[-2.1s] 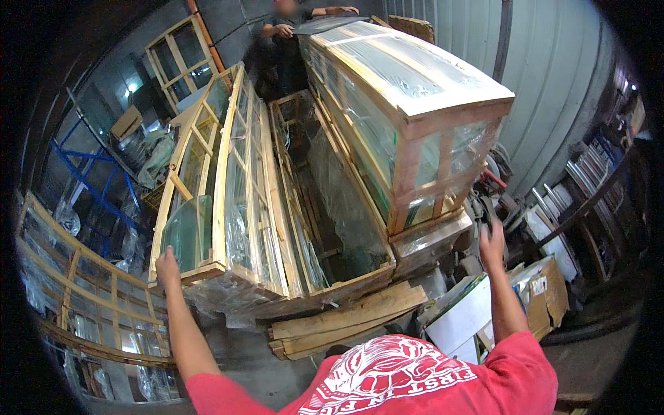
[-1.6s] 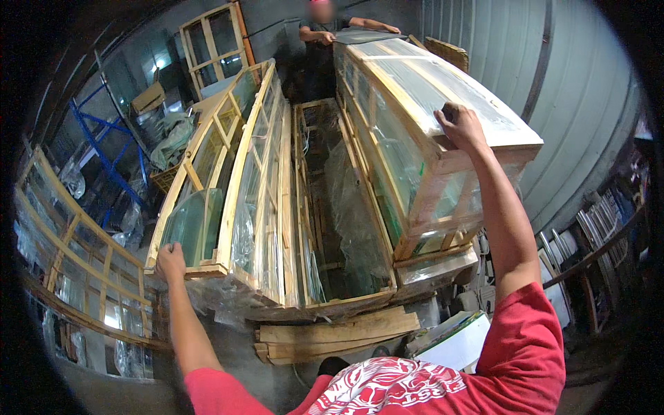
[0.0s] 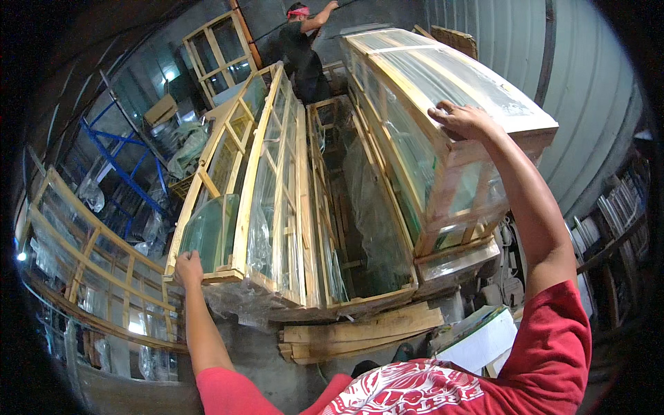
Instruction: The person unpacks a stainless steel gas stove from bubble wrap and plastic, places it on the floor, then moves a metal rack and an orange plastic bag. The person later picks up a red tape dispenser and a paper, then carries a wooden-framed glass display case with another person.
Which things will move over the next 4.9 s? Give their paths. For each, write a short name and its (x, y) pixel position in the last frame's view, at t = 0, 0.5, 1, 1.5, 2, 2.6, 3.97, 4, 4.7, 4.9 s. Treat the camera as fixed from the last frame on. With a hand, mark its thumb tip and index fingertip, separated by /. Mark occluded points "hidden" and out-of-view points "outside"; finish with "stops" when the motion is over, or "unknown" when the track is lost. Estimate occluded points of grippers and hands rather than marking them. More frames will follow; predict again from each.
left hand: (193, 251)/(193, 261) (194, 251)/(193, 261) (195, 250)/(194, 261) (196, 249)/(195, 260) (196, 249)/(195, 258) (195, 250)/(193, 260) (199, 248)/(199, 254) (200, 248)/(200, 254) (204, 245)/(206, 250) (203, 244)/(205, 248)
right hand: (429, 117)/(438, 106) (424, 120)/(438, 105) (434, 111)/(454, 112) (442, 105)/(457, 105) (441, 111)/(455, 124) (438, 118)/(453, 122) (437, 121)/(461, 121) (435, 122)/(461, 121) (453, 113)/(470, 114) (456, 110)/(471, 111)

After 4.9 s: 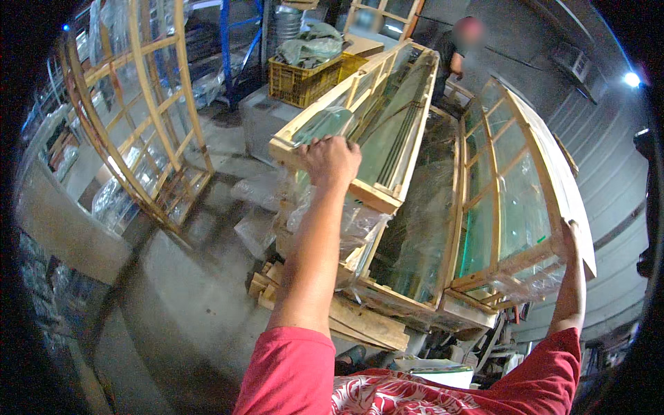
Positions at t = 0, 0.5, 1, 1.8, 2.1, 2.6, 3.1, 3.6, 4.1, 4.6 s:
left hand: (349, 144)/(339, 148) (345, 147)/(336, 151) (328, 146)/(316, 151) (317, 143)/(304, 151) (315, 143)/(303, 150) (321, 144)/(308, 153) stops

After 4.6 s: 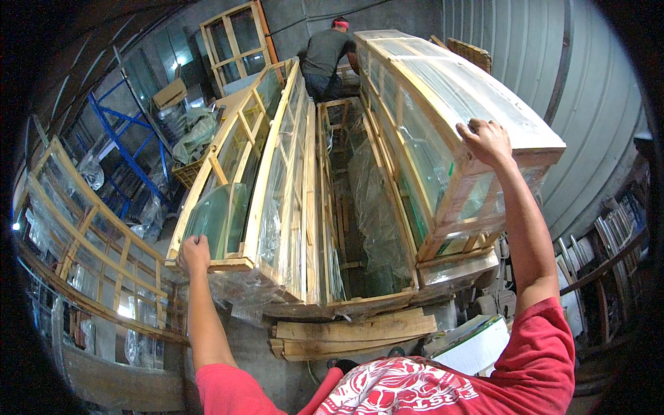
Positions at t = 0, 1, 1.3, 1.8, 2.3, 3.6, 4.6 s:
left hand: (202, 236)/(201, 248) (202, 237)/(200, 246) (198, 233)/(191, 236) (196, 234)/(190, 239) (199, 234)/(193, 239) (198, 235)/(197, 246) (204, 234)/(206, 243)
right hand: (460, 126)/(473, 134) (461, 126)/(473, 131) (463, 134)/(468, 119) (465, 119)/(477, 129) (475, 141)/(466, 109) (463, 120)/(474, 133) (455, 123)/(474, 114)

